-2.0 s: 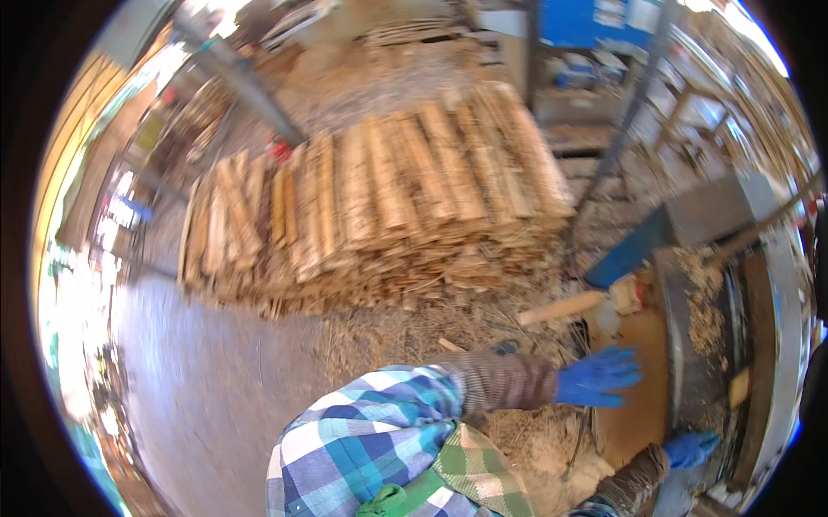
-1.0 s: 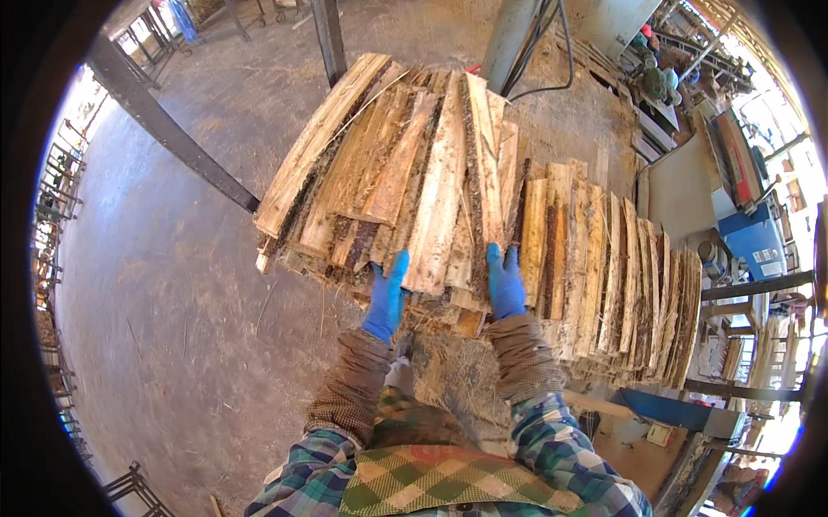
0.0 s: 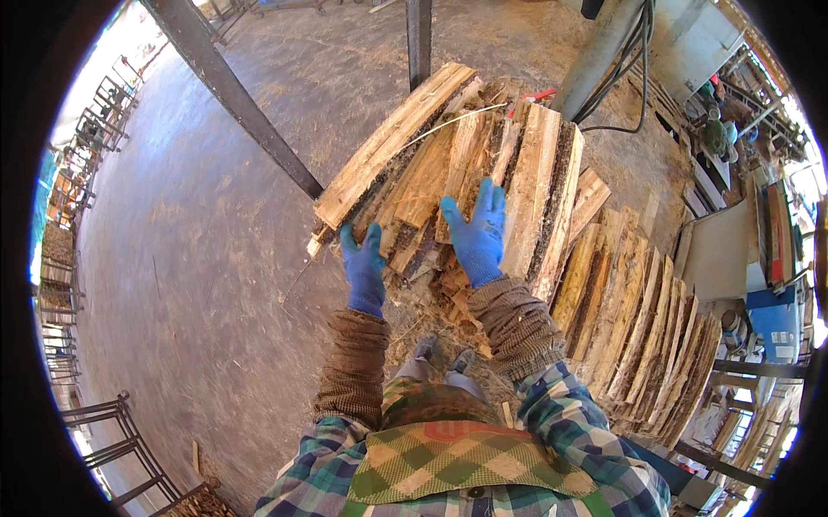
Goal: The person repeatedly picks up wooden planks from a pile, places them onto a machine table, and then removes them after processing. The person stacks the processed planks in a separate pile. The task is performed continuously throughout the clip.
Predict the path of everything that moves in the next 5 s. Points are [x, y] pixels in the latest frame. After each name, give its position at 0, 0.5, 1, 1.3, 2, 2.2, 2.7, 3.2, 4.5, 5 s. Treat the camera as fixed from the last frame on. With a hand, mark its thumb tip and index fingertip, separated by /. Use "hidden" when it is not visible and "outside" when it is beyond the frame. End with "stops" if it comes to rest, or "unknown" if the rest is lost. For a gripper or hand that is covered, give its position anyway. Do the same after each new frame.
bundle of bark-edged wooden planks: [420, 181] [482, 176] [463, 173] [413, 262] [607, 452] [629, 500] outside outside outside outside
left hand: [379, 226]/[353, 226] [460, 194]/[453, 201] [431, 187]/[440, 184] [380, 258]/[396, 256] [549, 457]/[558, 434] [561, 515]/[594, 469] outside outside outside outside
right hand: [446, 204]/[495, 184] [501, 202]/[545, 190] [458, 211]/[504, 217] [410, 319]/[442, 307] [521, 514]/[555, 488] outside outside outside outside outside

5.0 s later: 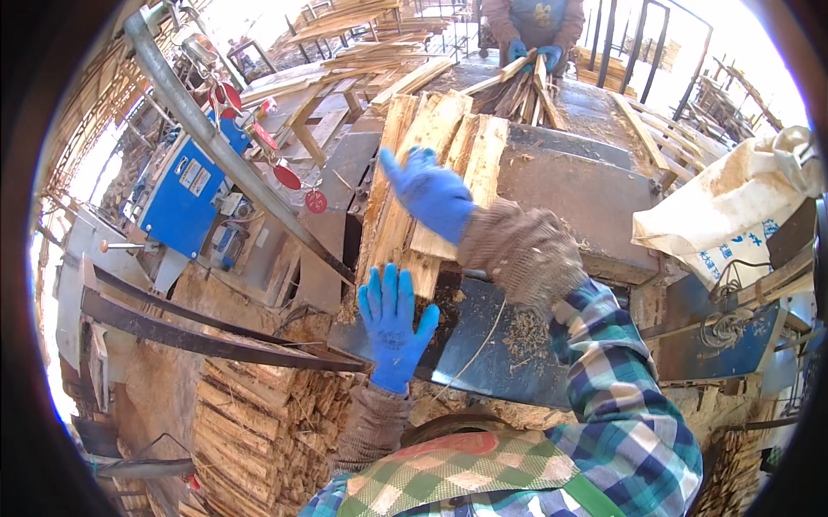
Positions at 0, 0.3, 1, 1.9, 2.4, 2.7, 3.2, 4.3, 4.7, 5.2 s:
short tapered orange-brown plank: [437, 142] [541, 176] [465, 354] [558, 367] [569, 338] [570, 327] [566, 285] [570, 294] stops
short wooden plank: [486, 162] [486, 162] [486, 162] [486, 162] [486, 162] [486, 162] [486, 162] [485, 333] [485, 384] [564, 369]
short pale wooden plank: hidden [454, 174] [454, 174] [454, 174] [454, 174] [454, 174] [454, 174] [453, 354] [459, 401] [469, 394]
medium pale knotted plank: hidden [441, 198] [441, 198] [441, 198] [441, 198] [441, 198] [441, 198] [434, 369] [445, 411] [446, 409]
left hand: [432, 309]/[405, 272] [433, 345]/[428, 319] [464, 378]/[474, 364] [472, 404]/[478, 405] [460, 335]/[441, 307] [463, 336]/[441, 307] [458, 342]/[440, 315] [440, 351]/[485, 342] [426, 388]/[464, 381] [429, 388]/[476, 393]
right hand: [417, 183]/[403, 150] [594, 229]/[608, 209] [519, 392]/[533, 357] [556, 411]/[564, 391] [582, 372]/[585, 355] [581, 364]/[593, 346] [574, 307]/[577, 300] [459, 424]/[446, 411] [470, 445]/[505, 411] [554, 408]/[576, 392]

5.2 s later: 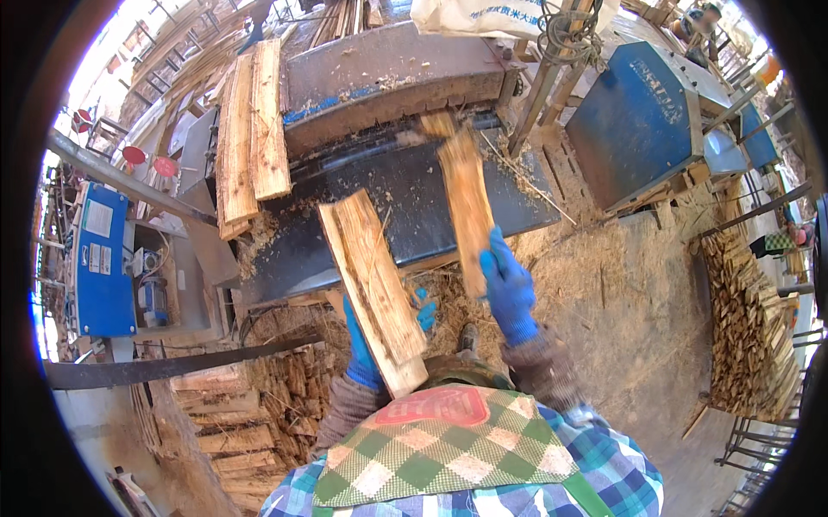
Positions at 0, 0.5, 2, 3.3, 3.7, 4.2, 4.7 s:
short wooden plank: [468, 207] [434, 180] [423, 149] hidden hidden hidden hidden
short pale wooden plank: [380, 274] [367, 256] [403, 271] [434, 177] [425, 161] hidden hidden
medium pale knotted plank: [369, 304] [361, 283] [375, 293] [358, 274] [356, 271] [356, 274] [406, 212]
left hand: [349, 295]/[403, 282] [336, 270]/[386, 257] [356, 280]/[405, 263] [342, 278]/[349, 278] [342, 285]/[348, 292] [351, 275]/[360, 283] [429, 291]/[400, 256]
right hand: [485, 255]/[500, 229] [457, 203]/[465, 188] [434, 314]/[445, 276] [459, 194]/[463, 184] [438, 184]/[438, 176] [424, 256]/[421, 231] [436, 227]/[444, 206]

